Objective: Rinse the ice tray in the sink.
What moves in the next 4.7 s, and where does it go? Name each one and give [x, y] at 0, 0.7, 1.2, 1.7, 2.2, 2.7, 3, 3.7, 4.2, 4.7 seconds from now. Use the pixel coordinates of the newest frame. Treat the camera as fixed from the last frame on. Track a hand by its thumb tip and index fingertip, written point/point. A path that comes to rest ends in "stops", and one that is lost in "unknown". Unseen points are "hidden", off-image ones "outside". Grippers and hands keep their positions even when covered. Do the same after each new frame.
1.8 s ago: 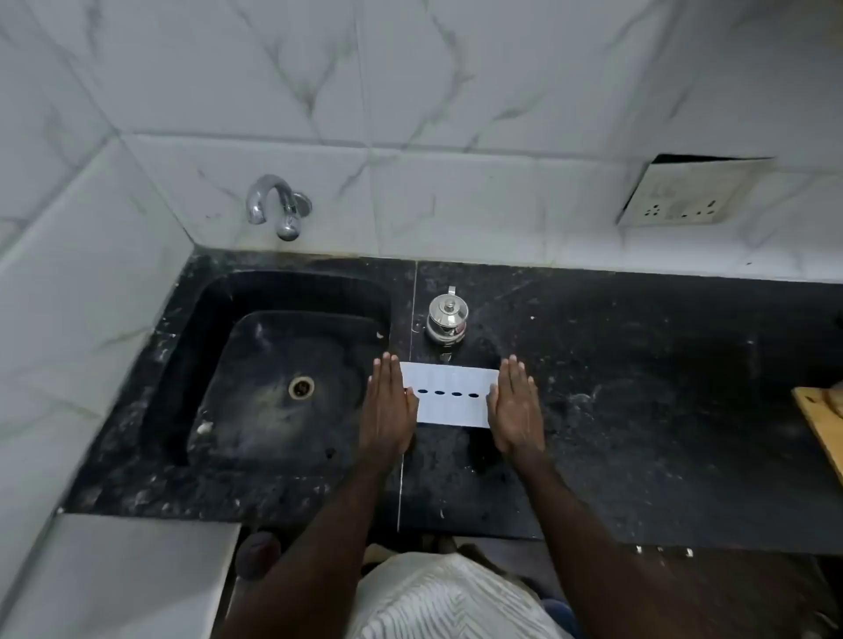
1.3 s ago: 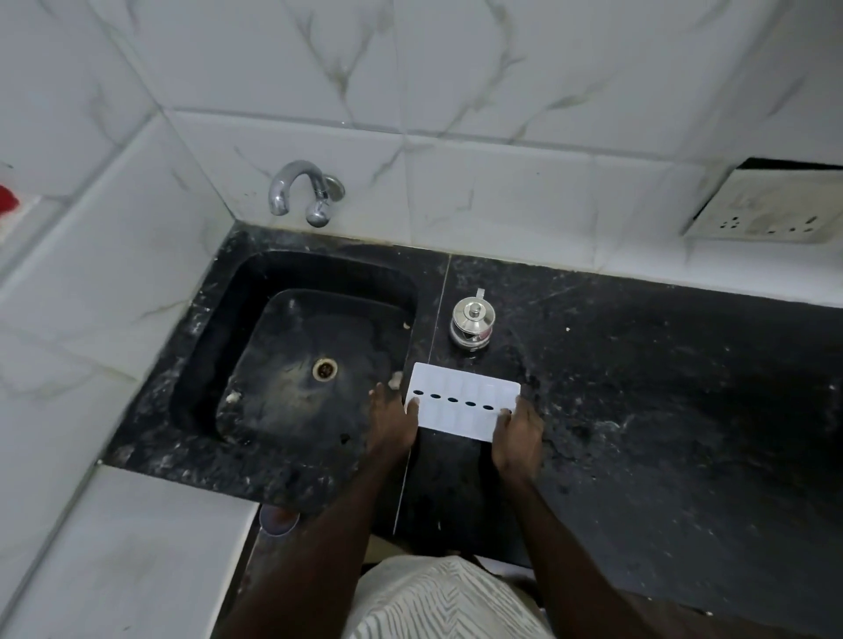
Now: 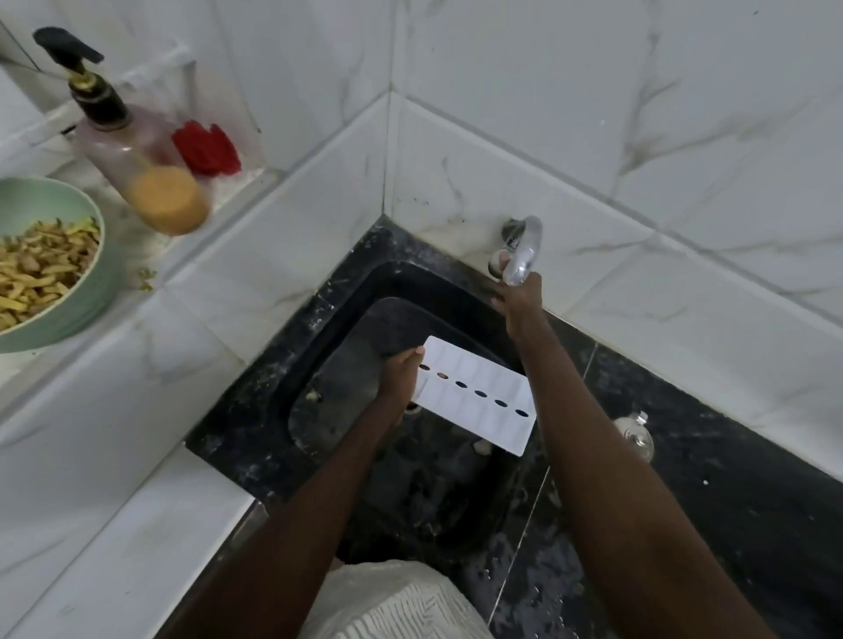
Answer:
white ice cube tray: [474, 393] [475, 412] [496, 416] [489, 389] [496, 386] [481, 383] [476, 382] [480, 384] [457, 371] [454, 370]
left hand: [420, 352]/[427, 357] [427, 376]/[431, 381] [454, 384]/[459, 392] [429, 359]/[435, 361] [433, 352]/[443, 358] [423, 350]/[433, 362] [420, 346]/[431, 357] [421, 346]/[430, 357] [402, 347]/[411, 355] [400, 344]/[408, 349]
right hand: [499, 271]/[502, 276] [498, 394]/[489, 396] [507, 393]/[497, 399] [446, 369]/[444, 365] [442, 362]/[440, 357] [466, 358]/[462, 357] [444, 375]/[447, 368] [443, 364]/[451, 356] [446, 371]/[456, 360] [451, 368]/[453, 364]

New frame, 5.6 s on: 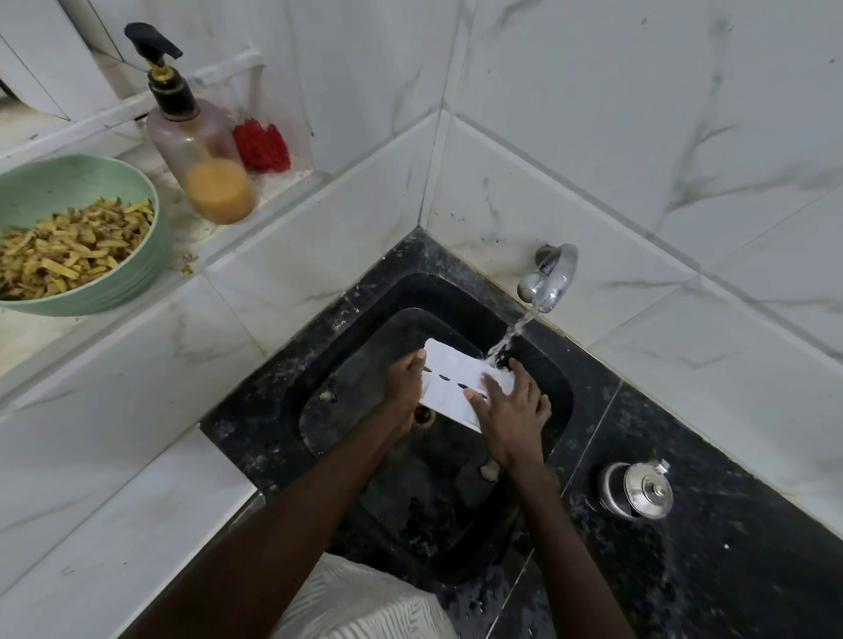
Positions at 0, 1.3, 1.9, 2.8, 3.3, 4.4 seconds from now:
white ice cube tray: [472, 389] [448, 383] [446, 378] [432, 368] [430, 404] [452, 393]
left hand: [420, 355]/[426, 360] [393, 347]/[400, 354] [390, 345]/[395, 349] [381, 353]/[388, 354] [398, 376]/[403, 390] [436, 372]/[440, 365]
right hand: [474, 389]/[483, 384] [477, 392]/[478, 391] [475, 392]/[481, 392] [485, 388]/[490, 382] [474, 406]/[470, 395] [455, 390]/[459, 364]

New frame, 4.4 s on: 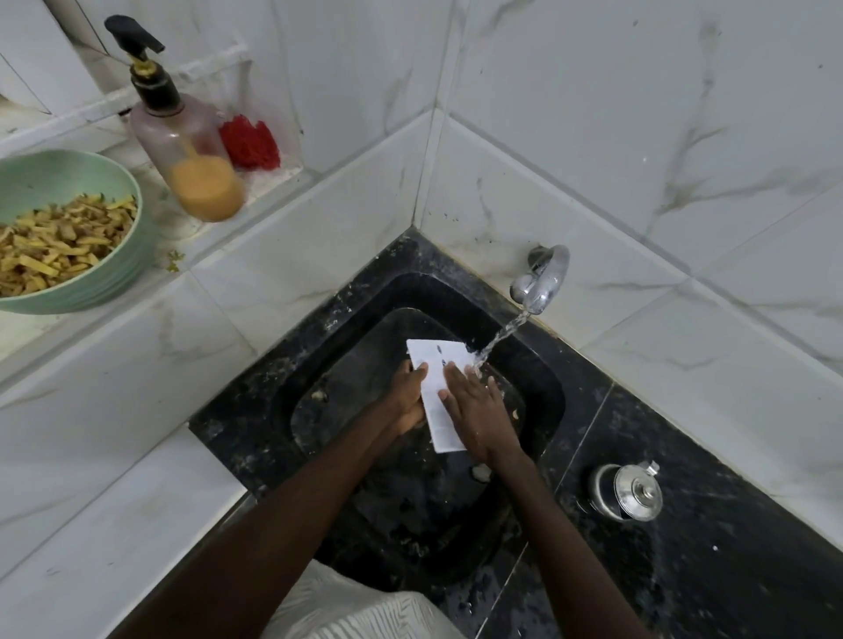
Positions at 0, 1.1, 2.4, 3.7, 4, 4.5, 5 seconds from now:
white ice cube tray: [444, 394] [428, 373] [423, 364] [435, 371] [420, 368] [425, 369] [431, 372]
left hand: [428, 372]/[432, 366] [421, 366]/[412, 358] [409, 364]/[397, 348] [430, 371]/[413, 356] [425, 366]/[396, 355] [418, 368]/[400, 353] [423, 372]/[410, 357]
right hand: [447, 391]/[451, 365] [468, 415]/[468, 400] [464, 404]/[464, 403] [462, 383]/[463, 371] [440, 380]/[435, 382] [438, 376]/[436, 370] [462, 375]/[459, 369]

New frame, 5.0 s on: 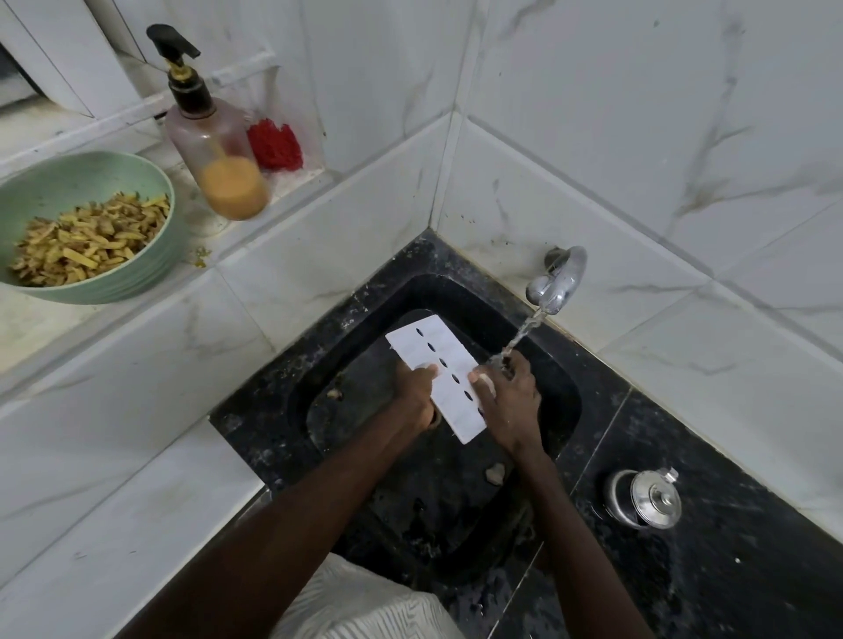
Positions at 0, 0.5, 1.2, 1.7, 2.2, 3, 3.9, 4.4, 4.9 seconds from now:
white ice cube tray: [445, 372] [458, 377] [466, 388] [460, 393] [464, 402] [456, 390] [448, 375] [452, 371] [449, 364]
left hand: [437, 371]/[425, 357] [448, 375]/[441, 355] [459, 376]/[456, 360] [454, 381]/[449, 362] [451, 389]/[448, 363] [443, 379]/[440, 356] [436, 371]/[430, 347] [438, 369]/[427, 352] [436, 363]/[425, 346]
right hand: [476, 375]/[473, 370] [466, 369]/[466, 359] [457, 364]/[461, 352] [454, 371]/[456, 364] [465, 360]/[464, 354] [454, 366]/[475, 339] [456, 376]/[471, 346] [467, 385]/[490, 353] [462, 405]/[486, 366]

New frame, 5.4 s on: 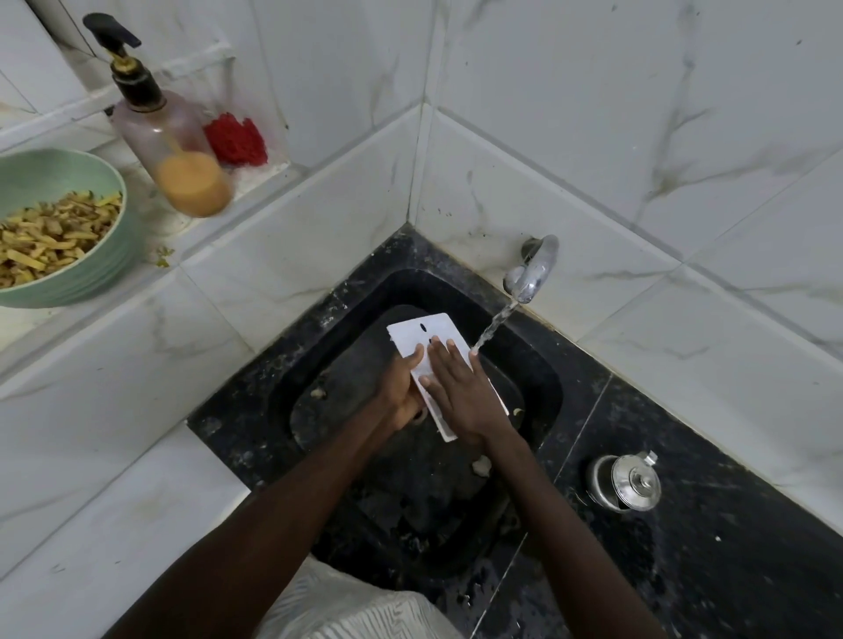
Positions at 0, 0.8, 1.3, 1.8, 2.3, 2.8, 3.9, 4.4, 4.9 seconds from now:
white ice cube tray: [445, 373] [425, 361] [410, 393] [412, 391] [414, 388] [434, 379] [444, 383] [441, 377] [414, 354]
left hand: [421, 349]/[436, 346] [399, 337]/[411, 336] [399, 368]/[410, 377] [408, 361]/[424, 387] [394, 361]/[403, 370] [412, 346]/[414, 354] [422, 346]/[424, 351] [417, 344]/[420, 347] [386, 326]/[388, 335]
right hand: [429, 379]/[432, 346] [449, 389]/[463, 359] [453, 406]/[446, 391] [431, 413]/[424, 397] [455, 420]/[447, 407] [476, 393]/[476, 384] [458, 353]/[462, 329] [464, 366]/[464, 345] [472, 382]/[462, 366]

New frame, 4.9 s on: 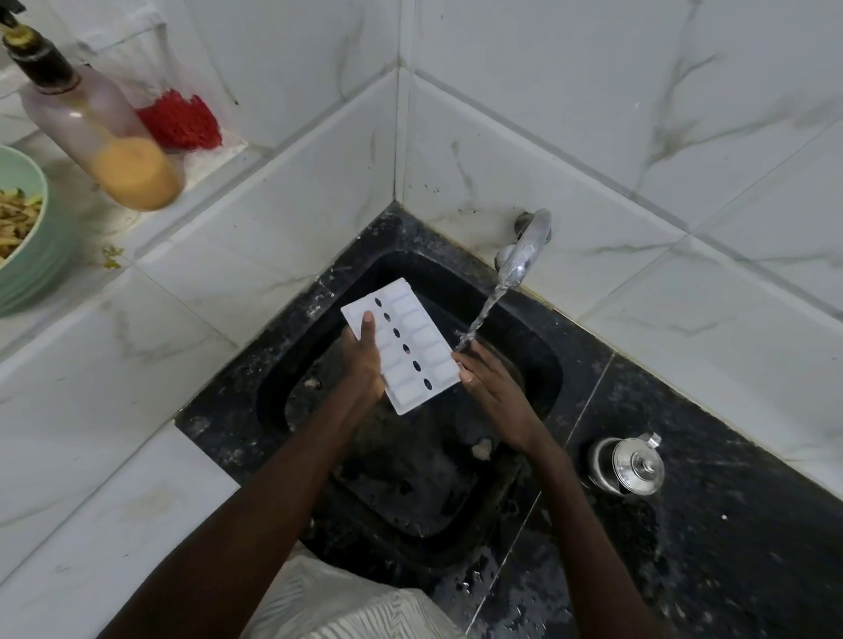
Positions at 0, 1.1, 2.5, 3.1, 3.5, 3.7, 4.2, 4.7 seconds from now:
white ice cube tray: [402, 343] [421, 342] [387, 370] [392, 372] [425, 391] [427, 403] [435, 402] [423, 396]
left hand: [372, 314]/[376, 323] [385, 322]/[374, 324] [357, 341]/[368, 344] [364, 342]/[378, 345] [400, 351]/[413, 356] [406, 359]/[414, 362] [413, 358]/[423, 362] [399, 358]/[409, 360]
right hand: [462, 371]/[453, 354] [472, 385]/[465, 362] [377, 370]/[379, 342] [396, 397]/[390, 374] [426, 343]/[420, 334] [435, 338]/[429, 347] [455, 335]/[449, 346] [426, 364]/[439, 335]

